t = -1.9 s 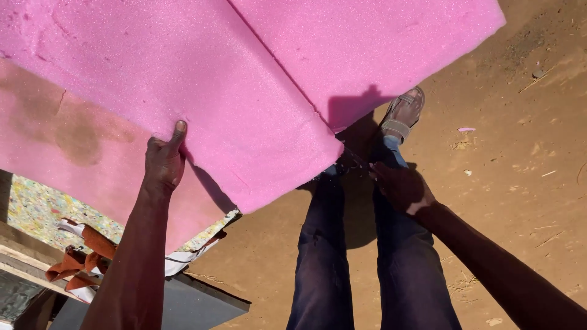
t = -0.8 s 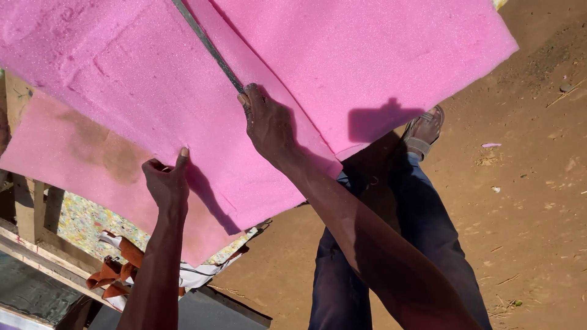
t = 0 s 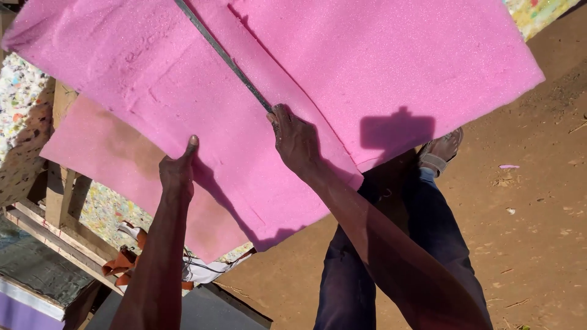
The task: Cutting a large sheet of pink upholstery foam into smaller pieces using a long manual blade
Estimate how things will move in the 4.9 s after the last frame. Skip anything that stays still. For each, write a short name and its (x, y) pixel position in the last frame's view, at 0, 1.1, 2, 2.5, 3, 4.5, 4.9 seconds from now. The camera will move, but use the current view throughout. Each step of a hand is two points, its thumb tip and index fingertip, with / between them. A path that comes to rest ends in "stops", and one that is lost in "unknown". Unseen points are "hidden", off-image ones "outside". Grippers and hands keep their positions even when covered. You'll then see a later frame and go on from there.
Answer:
large pink foam sheet: (275, 87) (278, 74) (319, 38) (305, 67) (315, 90) (300, 94) (295, 101)
long thin metal blade: (223, 55) (286, 27) (254, 32) (309, 101) (370, 185) (348, 162) (378, 172)
left hand: (193, 140)/(189, 150) (256, 82)/(240, 118) (272, 69)/(249, 107) (275, 74)/(250, 106) (275, 83)/(270, 95) (244, 105)/(238, 104) (236, 111)/(230, 106)
right hand: (270, 117)/(277, 114) (296, 83)/(299, 84) (281, 45)/(271, 45) (334, 114)/(333, 117) (390, 205)/(390, 203) (371, 176)/(362, 172) (432, 213)/(429, 210)

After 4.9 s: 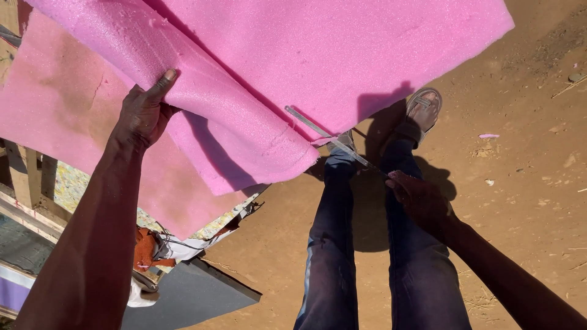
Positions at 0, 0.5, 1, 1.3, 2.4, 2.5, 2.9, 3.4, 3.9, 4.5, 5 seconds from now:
large pink foam sheet: (243, 64) (218, 65) (197, 48) (233, 34) (235, 55) (231, 40) (235, 44) (238, 69) (223, 76) (227, 60) (230, 58)
long thin metal blade: (335, 141) (217, 4) outside (132, 2) (307, 139) (309, 140) (314, 146) (306, 159) (290, 151) (298, 138) (305, 126)
left hand: (172, 74)/(169, 70) (167, 75)/(171, 75) (163, 73)/(136, 94) (159, 80)/(148, 92) (180, 68)/(163, 75) (230, 62)/(162, 76) (262, 92)/(177, 86) (235, 115)/(163, 93) (239, 118)/(155, 107) (223, 124)/(204, 128) (223, 125)/(209, 136)
right hand: (389, 182)/(387, 180) (234, 40)/(236, 46) (225, 37)/(227, 45) (162, 23)/(184, 37) (320, 159)/(330, 170) (322, 160)/(332, 172) (323, 154)/(322, 146) (279, 131)/(272, 96) (309, 142)/(328, 143) (324, 154)/(324, 165) (340, 136)/(333, 146)

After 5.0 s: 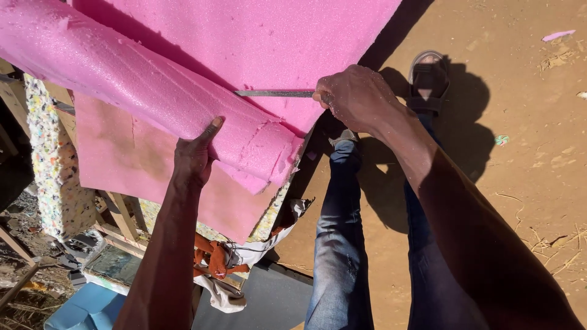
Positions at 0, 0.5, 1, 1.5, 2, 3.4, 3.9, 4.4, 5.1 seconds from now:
large pink foam sheet: (206, 60) (201, 44) (207, 61) (206, 62) (205, 62) (208, 62) (209, 65) (211, 65) (211, 72)
long thin metal blade: (273, 93) (216, 77) (235, 94) (255, 107) (275, 125) (215, 86) (235, 96) (247, 104) (260, 118)
left hand: (222, 123)/(215, 138) (225, 122)/(217, 127) (222, 130)/(212, 127) (221, 130)/(210, 123) (220, 133)/(209, 125) (220, 137)/(209, 128) (220, 139)/(210, 130) stops
right hand: (328, 94)/(325, 107) (285, 117)/(283, 119) (291, 124)/(291, 126) (309, 136)/(312, 143) (319, 153)/(322, 156) (264, 109)/(267, 113) (291, 122)/(297, 132) (307, 135)/(313, 144) (308, 142)/(320, 156)

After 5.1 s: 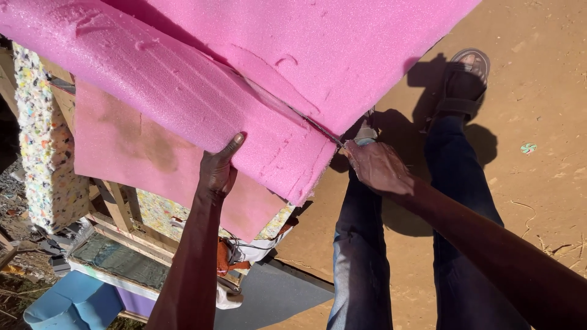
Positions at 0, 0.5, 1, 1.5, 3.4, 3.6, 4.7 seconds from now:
large pink foam sheet: (238, 60) (238, 62) (235, 61) (238, 67) (213, 59) (219, 36) (254, 76)
long thin metal blade: (303, 117) (300, 116) (344, 163) (354, 129) (259, 71) (161, 32) (307, 133)
left hand: (242, 138)/(228, 125) (242, 137)/(229, 126) (237, 140)/(228, 138) (236, 151)/(231, 147) (228, 153)/(221, 169) (229, 155)/(223, 160) (242, 167)/(234, 159)
right hand: (349, 146)/(361, 162) (343, 140)/(348, 149) (369, 184)/(370, 188) (411, 189)/(404, 183) (355, 108)/(331, 110) (231, 65)/(231, 70) (341, 145)/(351, 155)

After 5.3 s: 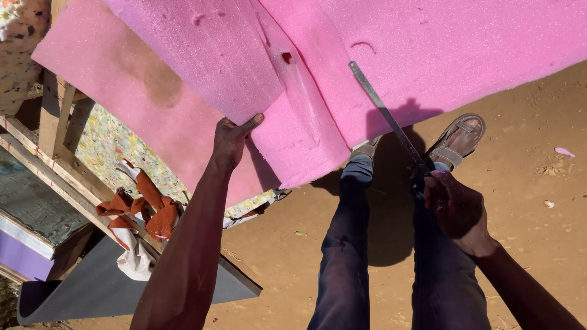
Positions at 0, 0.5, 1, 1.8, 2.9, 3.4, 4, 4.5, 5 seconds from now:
large pink foam sheet: (307, 50) (316, 38) (323, 26) (314, 35) (331, 35) (306, 38) (300, 50) (308, 46) (338, 33)
long thin metal blade: (389, 117) (307, 18) outside outside outside (296, 47) (352, 144) (384, 179) outside
left hand: (263, 117)/(253, 112) (258, 120)/(228, 118) (284, 33)/outside (219, 100)/(176, 91) (249, 59)/(261, 34) (254, 53)/(256, 37) (254, 35)/(213, 65) (249, 42)/(239, 65) (244, 49)/(213, 73)
right hand: (434, 187)/(427, 183) (302, 55)/(299, 64) (297, 62)/(294, 71) (297, 61)/(296, 61) (276, 11)/(277, 16) (326, 72)/(341, 87) (371, 167)/(369, 167) (442, 233)/(433, 216) (279, 9)/(281, 13)

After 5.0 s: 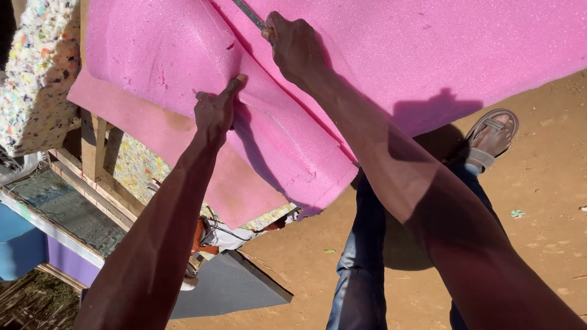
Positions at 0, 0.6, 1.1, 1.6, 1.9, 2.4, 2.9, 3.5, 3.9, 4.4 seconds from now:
large pink foam sheet: (335, 50) (301, 64) (296, 75) (298, 91) (334, 69) (304, 83) (288, 89) (285, 100) (270, 93) (298, 82)
long thin metal blade: (247, 11) (295, 97) (365, 178) (378, 118) (246, 38) (239, 61) (287, 109) (356, 190) (335, 123) (214, 53)
left hand: (243, 78)/(218, 101) (238, 83)/(216, 104) (234, 92)/(216, 106) (229, 101)/(216, 109) (223, 103)/(213, 111) (216, 107)/(206, 115) (219, 109)/(208, 115) (211, 117)/(207, 114) (205, 121)/(201, 109) (200, 123)/(200, 109)
right hand: (271, 38)/(275, 41) (332, 124)/(332, 130) (401, 196)/(396, 212) (440, 188)/(426, 175) (279, 63)/(278, 70) (261, 69)/(262, 79) (314, 116)/(320, 129) (381, 213)/(385, 214) (385, 186)/(377, 178) (234, 62)/(237, 64)

